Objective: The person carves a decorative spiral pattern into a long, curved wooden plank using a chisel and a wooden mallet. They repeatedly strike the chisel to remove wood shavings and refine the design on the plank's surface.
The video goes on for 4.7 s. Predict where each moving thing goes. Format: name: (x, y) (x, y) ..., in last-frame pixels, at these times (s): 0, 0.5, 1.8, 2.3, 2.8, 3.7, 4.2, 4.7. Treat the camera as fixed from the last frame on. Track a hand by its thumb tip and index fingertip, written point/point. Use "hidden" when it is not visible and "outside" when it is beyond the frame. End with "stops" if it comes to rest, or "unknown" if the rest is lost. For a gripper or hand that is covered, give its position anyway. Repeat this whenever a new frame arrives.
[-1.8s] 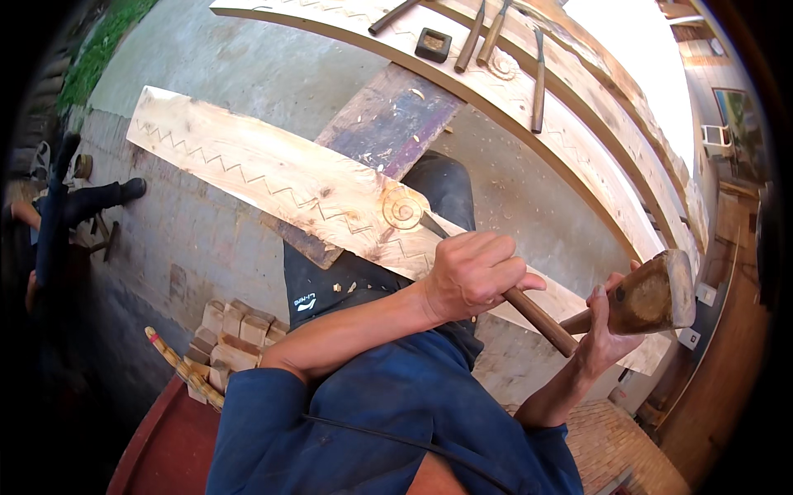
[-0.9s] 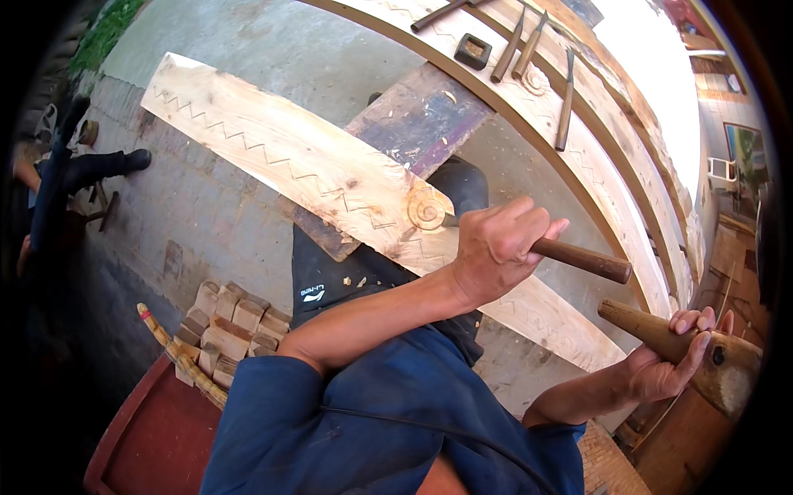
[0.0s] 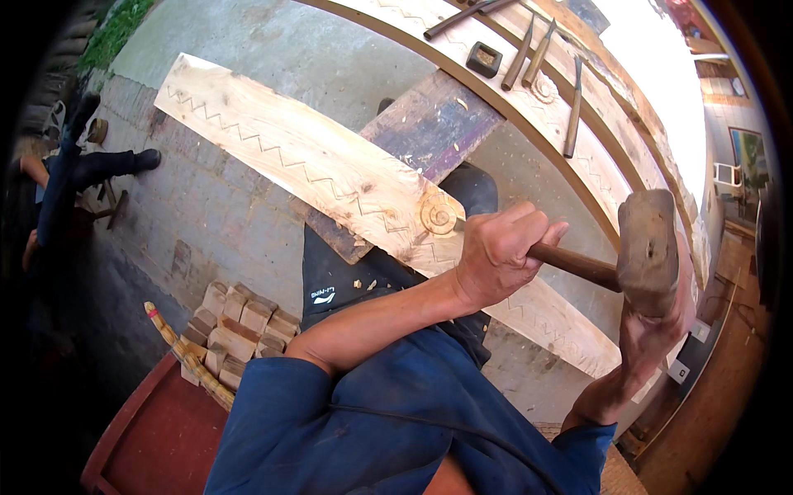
wooden mallet: (649, 254) (692, 314) (542, 262) stops
wide chisel with dark handle: (545, 254) (542, 261) (521, 246) (542, 103) (546, 102) stops
gouge with brown handle: (574, 109) (574, 109) (574, 109) (574, 109) (574, 109) (605, 120) outside outside
left hand: (561, 222)/(523, 240) (556, 226)/(524, 245) (511, 272)/(532, 267) (534, 108)/(542, 109) (531, 97)/(546, 101) (594, 122)/(608, 121) outside (520, 10)/outside
right hand: (665, 279)/(703, 252) (660, 295)/(696, 273) (528, 277)/(556, 258) (526, 275)/(556, 257) (523, 278)/(555, 258) (526, 274)/(556, 257) stops

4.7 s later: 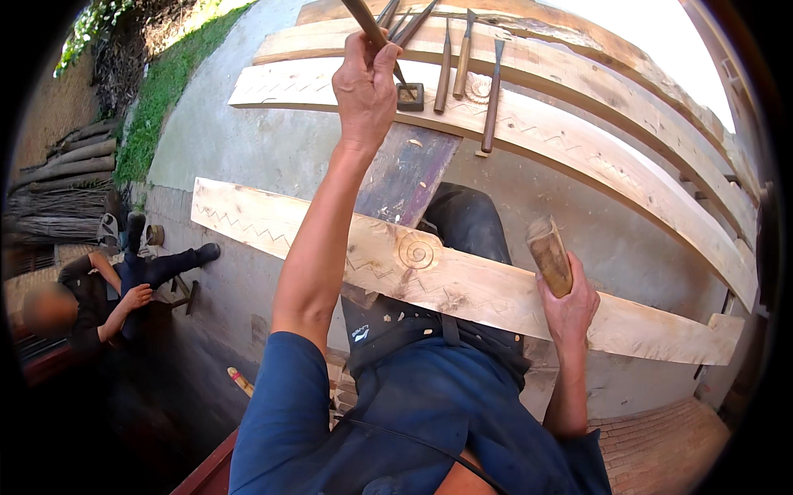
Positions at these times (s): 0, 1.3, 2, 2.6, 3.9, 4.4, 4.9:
wooden mallet: (550, 257) (580, 279) (643, 258) (621, 241) (667, 263) (661, 249) (657, 233)
gouge with brown handle: (375, 37) (521, 248) (503, 246) (491, 252) (534, 290) (509, 241) (486, 219)
left hand: (392, 46)/(384, 39) (534, 257)/(532, 228) (505, 259)/(495, 230) (504, 272)/(483, 239) (556, 311)/(518, 278) (539, 261)/(503, 238) (514, 227)/(482, 212)
right hand: (543, 276)/(567, 250) (563, 276)/(566, 278) (606, 273)/(628, 253) (594, 250)/(643, 181) (617, 268)/(657, 235) (609, 256)/(649, 217) (607, 248)/(635, 220)

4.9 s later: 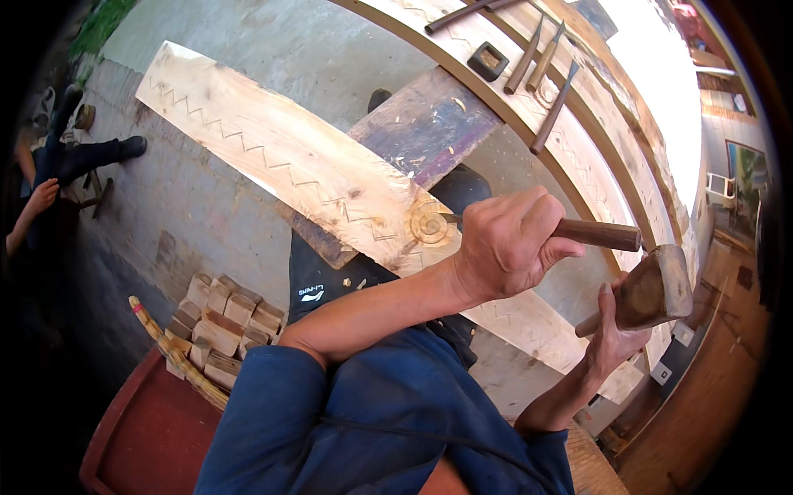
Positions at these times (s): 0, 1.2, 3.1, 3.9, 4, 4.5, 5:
wooden mallet: (647, 292) (656, 299) (570, 238) (612, 223) (636, 210) (626, 194) (595, 213)
gouge with brown handle: (551, 229) (552, 259) (429, 147) (440, 179) (448, 168) (393, 124) (406, 111)
left hand: (586, 252)/(548, 220) (575, 293)/(555, 251) (429, 199)/(431, 191) (425, 198)/(427, 195) (429, 199)/(431, 195) (419, 189)/(420, 181) (424, 186)/(426, 181)
right hand: (604, 286)/(631, 273) (617, 283)/(642, 266) (538, 265)/(572, 235) (652, 218)/(687, 186) (654, 211)/(694, 172) (611, 227)/(671, 184) (574, 243)/(616, 202)

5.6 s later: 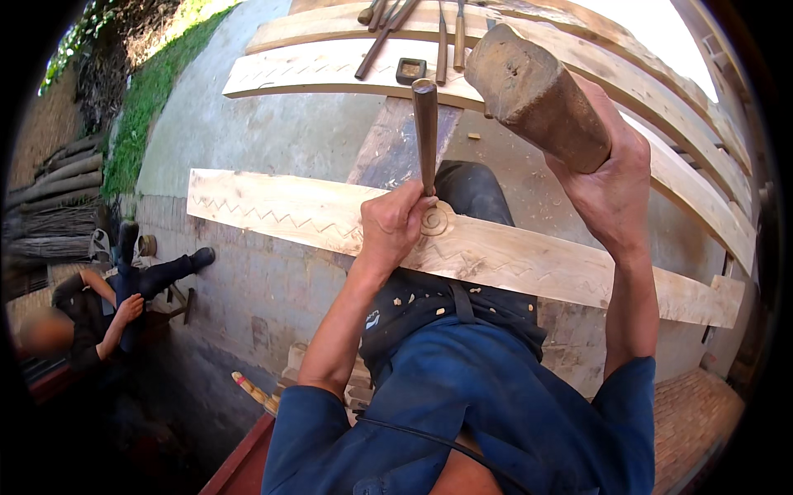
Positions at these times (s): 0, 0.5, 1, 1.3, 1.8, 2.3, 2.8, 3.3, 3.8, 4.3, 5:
wooden mallet: (539, 101) (509, 111) (539, 67) (530, 108) (535, 112) (502, 116) (409, 107) (423, 90) (555, 17) (436, 121) (539, 209)
gouge with brown handle: (426, 146) (432, 175) (438, 160) (421, 156) (358, 168) (366, 166) (382, 179) (390, 177) (387, 184) (394, 185) (339, 202)
left hand: (427, 196)/(426, 191) (428, 202)/(423, 199) (429, 200)/(426, 197) (420, 196)/(417, 193) (409, 203)/(403, 202) (410, 204)/(405, 200) (418, 203)/(408, 205) (422, 202)/(410, 192) (422, 203)/(413, 195) (416, 201)/(407, 195) (392, 206)/(386, 203)
right hand: (542, 141)/(553, 76) (545, 114)/(531, 43) (567, 107)/(567, 36) (562, 122)/(546, 55) (509, 157)/(530, 110) (494, 160)/(504, 91) (440, 78)/(368, 35) (458, 86)/(403, 15) (451, 69)/outside (479, 115)/(443, 59) (520, 234)/(532, 203)

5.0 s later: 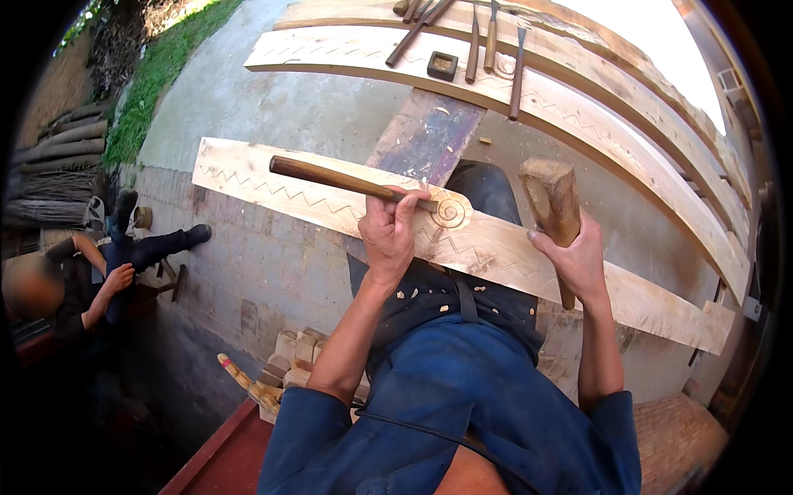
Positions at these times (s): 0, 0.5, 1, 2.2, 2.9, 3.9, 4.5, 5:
wooden mallet: (554, 213) (518, 189) (309, 96) (413, 80) (524, 198) (374, 187) (435, 189) (445, 131)
gouge with brown handle: (357, 184) (369, 187) (374, 186) (377, 177) (354, 221) (371, 217) (361, 206) (352, 195)
left hand: (411, 194)/(405, 191) (419, 199)/(411, 193) (430, 198)/(417, 191) (423, 193)/(417, 189) (412, 211)/(405, 209) (425, 220)/(407, 202) (432, 217)/(424, 207) (402, 200)/(390, 192)
right hand: (534, 235)/(547, 207) (508, 224)/(517, 175) (383, 92)/(365, 40) (457, 63)/(432, 20) (509, 226)/(517, 197) (426, 177)/(414, 125) (391, 158)/(398, 145) (493, 124)/(475, 84)

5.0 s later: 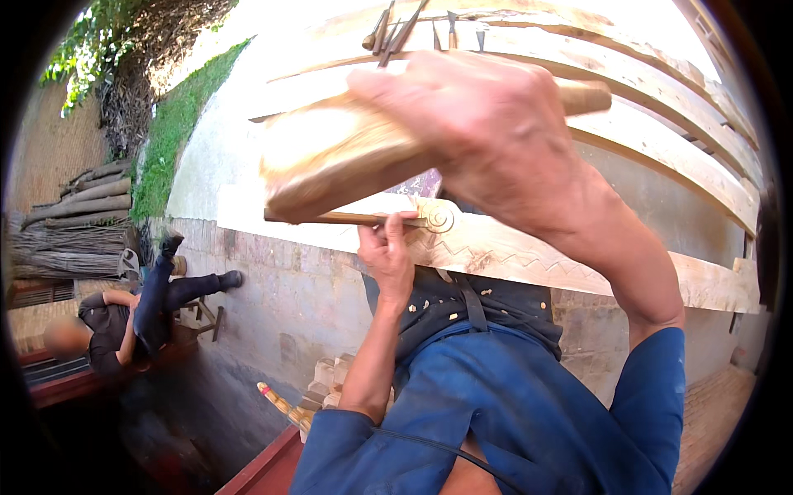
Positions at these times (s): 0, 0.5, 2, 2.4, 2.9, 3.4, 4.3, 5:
wooden mallet: (378, 146) (539, 241) (526, 256) (525, 256) (525, 251) (529, 249) (528, 251) (524, 254)
gouge with brown handle: (353, 219) (327, 223) (402, 67) stops
narrow chisel with dark reddish handle: (383, 64) (383, 64) (381, 75) (381, 72) (356, 84) (365, 118) (383, 62) (389, 64)
left hand: (396, 216)/(386, 211) (343, 184)/(339, 175) (384, 64)/(372, 66) (385, 65)/(375, 71) (354, 74)/(354, 73) (359, 110)/(369, 101) (371, 85)/(379, 83) (380, 80)/(387, 78)
right hand: (421, 129)/(390, 101) (535, 257)/(546, 214) (511, 275)/(530, 234) (514, 276)/(532, 234) (515, 268)/(534, 228) (518, 266)/(535, 223) (518, 270)/(533, 226) (513, 272)/(531, 226)

